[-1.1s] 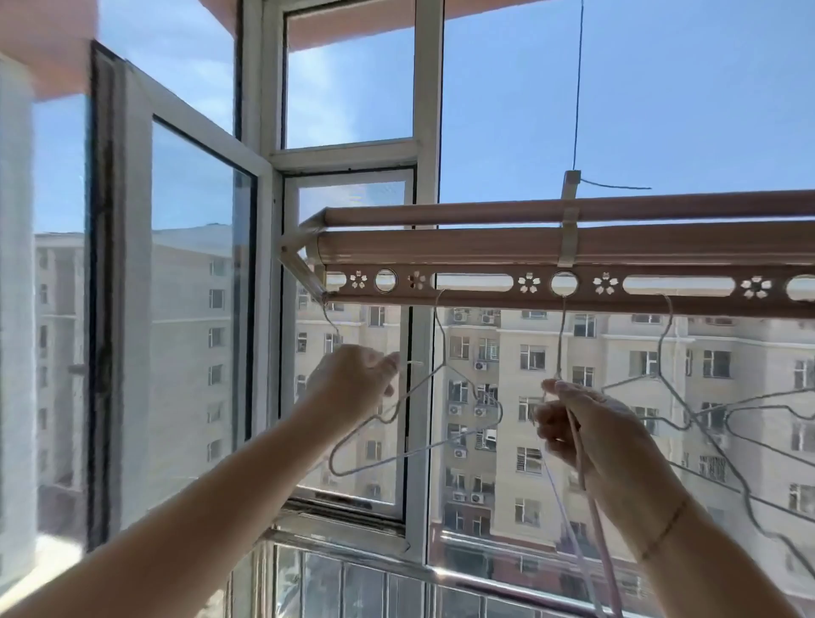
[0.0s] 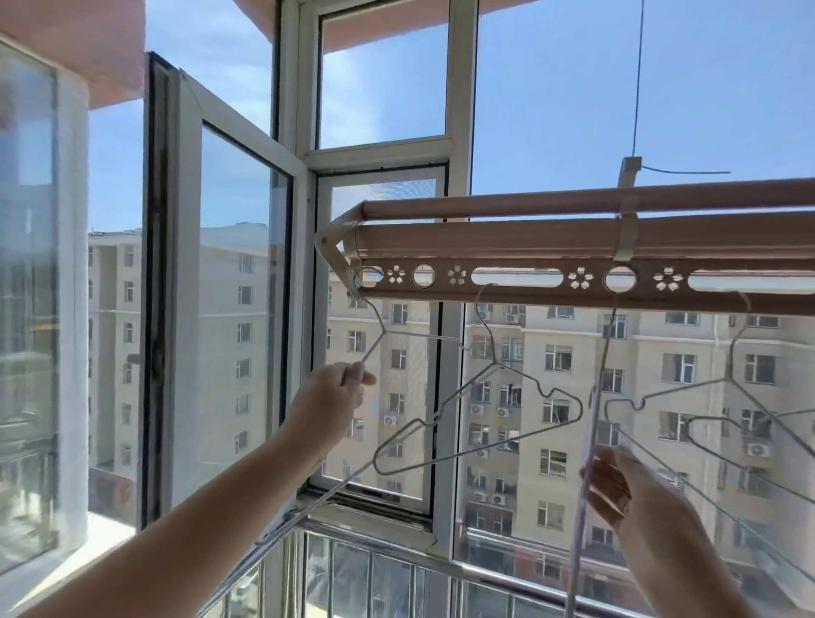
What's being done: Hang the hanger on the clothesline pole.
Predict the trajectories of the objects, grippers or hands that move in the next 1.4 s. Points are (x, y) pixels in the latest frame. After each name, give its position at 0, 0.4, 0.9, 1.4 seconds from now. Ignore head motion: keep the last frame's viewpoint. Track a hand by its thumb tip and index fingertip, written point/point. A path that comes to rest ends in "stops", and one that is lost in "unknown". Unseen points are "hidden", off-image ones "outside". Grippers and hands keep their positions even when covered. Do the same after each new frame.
pale pink wire hanger: (372, 405) (369, 390) (405, 399) (396, 416)
left hand: (357, 361)/(373, 381) (343, 369)/(363, 383) (383, 361)/(398, 380) (390, 395)/(391, 414)
right hand: (614, 451)/(585, 455) (618, 452)/(591, 454) (617, 451)/(590, 453) (606, 490)/(585, 493)

